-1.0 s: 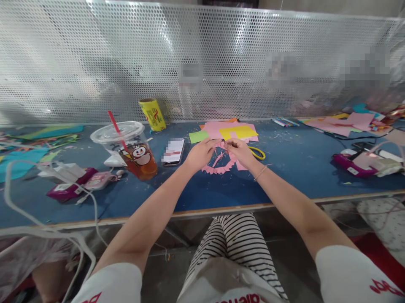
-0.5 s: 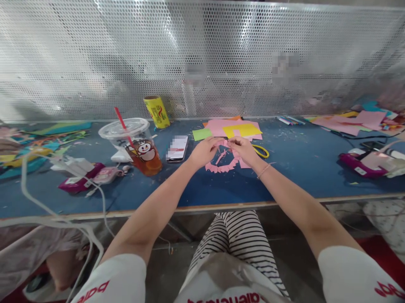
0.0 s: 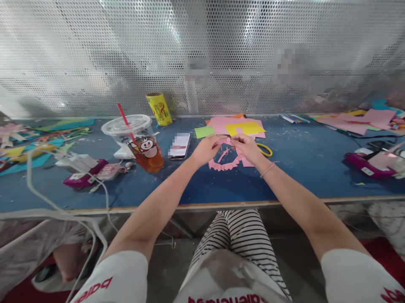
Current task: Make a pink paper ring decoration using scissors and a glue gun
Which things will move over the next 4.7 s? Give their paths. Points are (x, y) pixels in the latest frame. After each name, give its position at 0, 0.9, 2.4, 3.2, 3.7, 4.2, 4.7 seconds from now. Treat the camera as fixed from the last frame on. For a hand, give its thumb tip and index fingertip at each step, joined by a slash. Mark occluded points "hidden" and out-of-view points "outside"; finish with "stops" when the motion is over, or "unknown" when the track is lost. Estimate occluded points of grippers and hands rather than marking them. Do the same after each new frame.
pink fringed paper ring: (225, 154) (224, 153) (224, 147) stops
left hand: (219, 146)/(228, 138) (212, 133)/(211, 135) (217, 138)/(214, 140) (220, 139)/(217, 140) (215, 135)/(217, 136) (211, 131)/(214, 133) (215, 133)/(214, 139)
right hand: (231, 141)/(230, 142) (231, 141)/(232, 141) (241, 131)/(236, 133) (233, 140)/(235, 140) (235, 140)/(236, 140) (235, 139)/(237, 138) (233, 140)/(232, 136)

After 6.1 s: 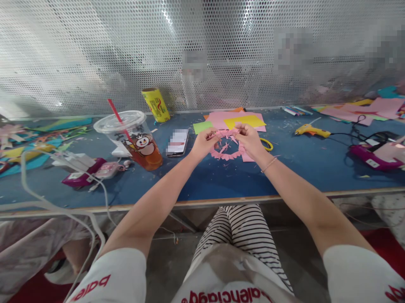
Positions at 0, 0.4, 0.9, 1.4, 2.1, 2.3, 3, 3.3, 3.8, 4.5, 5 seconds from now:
pink fringed paper ring: (227, 145) (226, 145) (225, 144) (228, 133) (226, 139) (223, 139) (223, 124) (228, 119) (259, 101) (219, 125) (222, 126)
left hand: (223, 135)/(220, 135) (221, 133)/(220, 135) (219, 132)/(219, 129) (217, 138)/(221, 136) (213, 130)/(212, 135) (212, 130)/(209, 138) (219, 139)/(221, 133) (212, 143)/(211, 147) (215, 149)/(218, 140) (218, 131)/(218, 122) (219, 133)/(219, 128)
right hand: (233, 134)/(235, 128) (231, 135)/(234, 129) (232, 135)/(236, 129) (240, 132)/(244, 127) (236, 133)/(240, 127) (235, 135)/(239, 128) (238, 131)/(245, 125) (242, 128)/(249, 121) (258, 117)/(265, 114) (235, 133)/(242, 123) (236, 132)/(241, 124)

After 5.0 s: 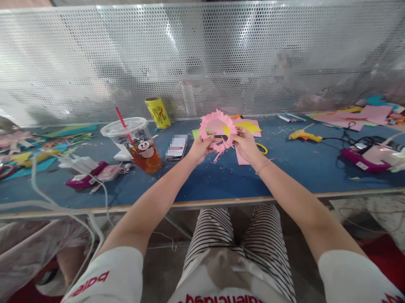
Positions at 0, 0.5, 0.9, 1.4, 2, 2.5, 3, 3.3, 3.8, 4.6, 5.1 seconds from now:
pink fringed paper ring: (218, 131) (216, 137) (212, 137) (209, 136) (204, 135) stops
scissors with red and yellow handles: (251, 148) (251, 148) (251, 148) (248, 149) (238, 139) (234, 142) stops
left hand: (215, 137)/(215, 133) (210, 134)/(206, 130) (202, 129)/(199, 130) (201, 129)/(196, 131) (194, 125)/(192, 130) (195, 126)/(190, 131) (194, 126)/(192, 130) stops
right hand: (230, 136)/(235, 129) (228, 139)/(233, 129) (239, 132)/(238, 130) (245, 150)/(250, 150) (235, 142)/(240, 138) (233, 144)/(236, 146) stops

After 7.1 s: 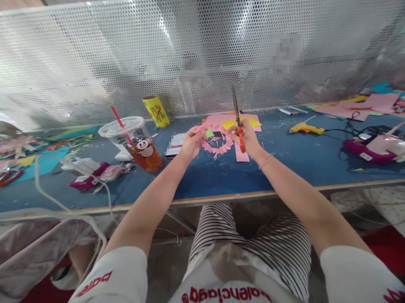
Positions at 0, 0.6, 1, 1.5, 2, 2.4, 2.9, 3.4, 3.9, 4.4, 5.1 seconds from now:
pink fringed paper ring: (216, 138) (217, 127) (211, 144) (197, 138) stops
scissors with red and yellow handles: (239, 124) (247, 116) (233, 126) (227, 137) (223, 141) stops
left hand: (207, 132)/(203, 133) (228, 144)/(227, 136) (224, 138)/(221, 138) (207, 128)/(204, 130) (206, 128)/(203, 132) (206, 127)/(202, 131) (207, 128)/(204, 130) (207, 129)/(202, 130) (207, 128)/(202, 131) (205, 127)/(201, 131) (205, 129)/(198, 131)
right hand: (227, 135)/(237, 127) (231, 128)/(241, 123) (221, 137)/(231, 131) (220, 140)/(228, 139) (218, 145)/(225, 144) (217, 146)/(223, 144) (219, 146)/(224, 144) (221, 149)/(225, 143) (219, 149)/(225, 144) stops

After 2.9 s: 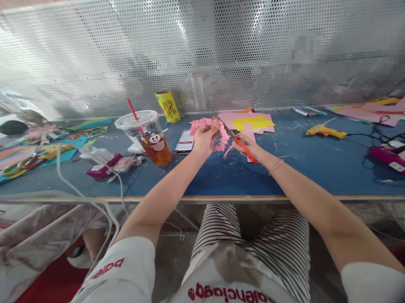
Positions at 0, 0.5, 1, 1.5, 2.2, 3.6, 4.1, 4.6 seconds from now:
pink fringed paper ring: (210, 134) (210, 134) (211, 134) (212, 135) (209, 135) (211, 136) (215, 140) (222, 144)
scissors with red and yellow handles: (236, 140) (237, 140) (236, 139) (235, 140) (236, 140) (236, 140) (244, 128) (242, 132)
left hand: (220, 124)/(216, 127) (220, 125)/(215, 127) (220, 125)/(215, 128) (218, 124)/(214, 128) (217, 125)/(211, 128) (221, 128)/(212, 130) (232, 141)/(227, 140) (236, 143)/(233, 142)
right hand: (231, 144)/(235, 143) (233, 147)/(237, 142) (230, 147)/(237, 142) (229, 146)/(237, 145) (230, 145)/(238, 144) (230, 146)/(237, 144) (235, 135)/(242, 133) (232, 138)/(243, 133)

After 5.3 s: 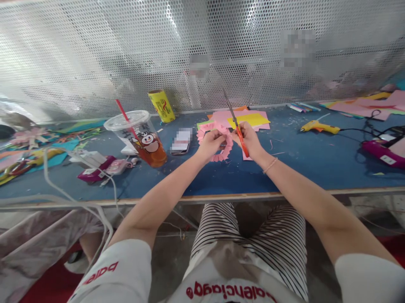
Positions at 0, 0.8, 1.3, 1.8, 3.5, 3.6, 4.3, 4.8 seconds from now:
pink fringed paper ring: (215, 141) (204, 133) stops
scissors with red and yellow handles: (237, 128) (232, 137) (234, 137) (233, 137) hidden (235, 130) (232, 137) (233, 138)
left hand: (228, 136)/(224, 138) (216, 124)/(214, 131) (217, 126)/(213, 133) (217, 125)/(214, 131) (215, 123)/(213, 127) stops
right hand: (228, 134)/(237, 132) (226, 142)/(232, 142) stops

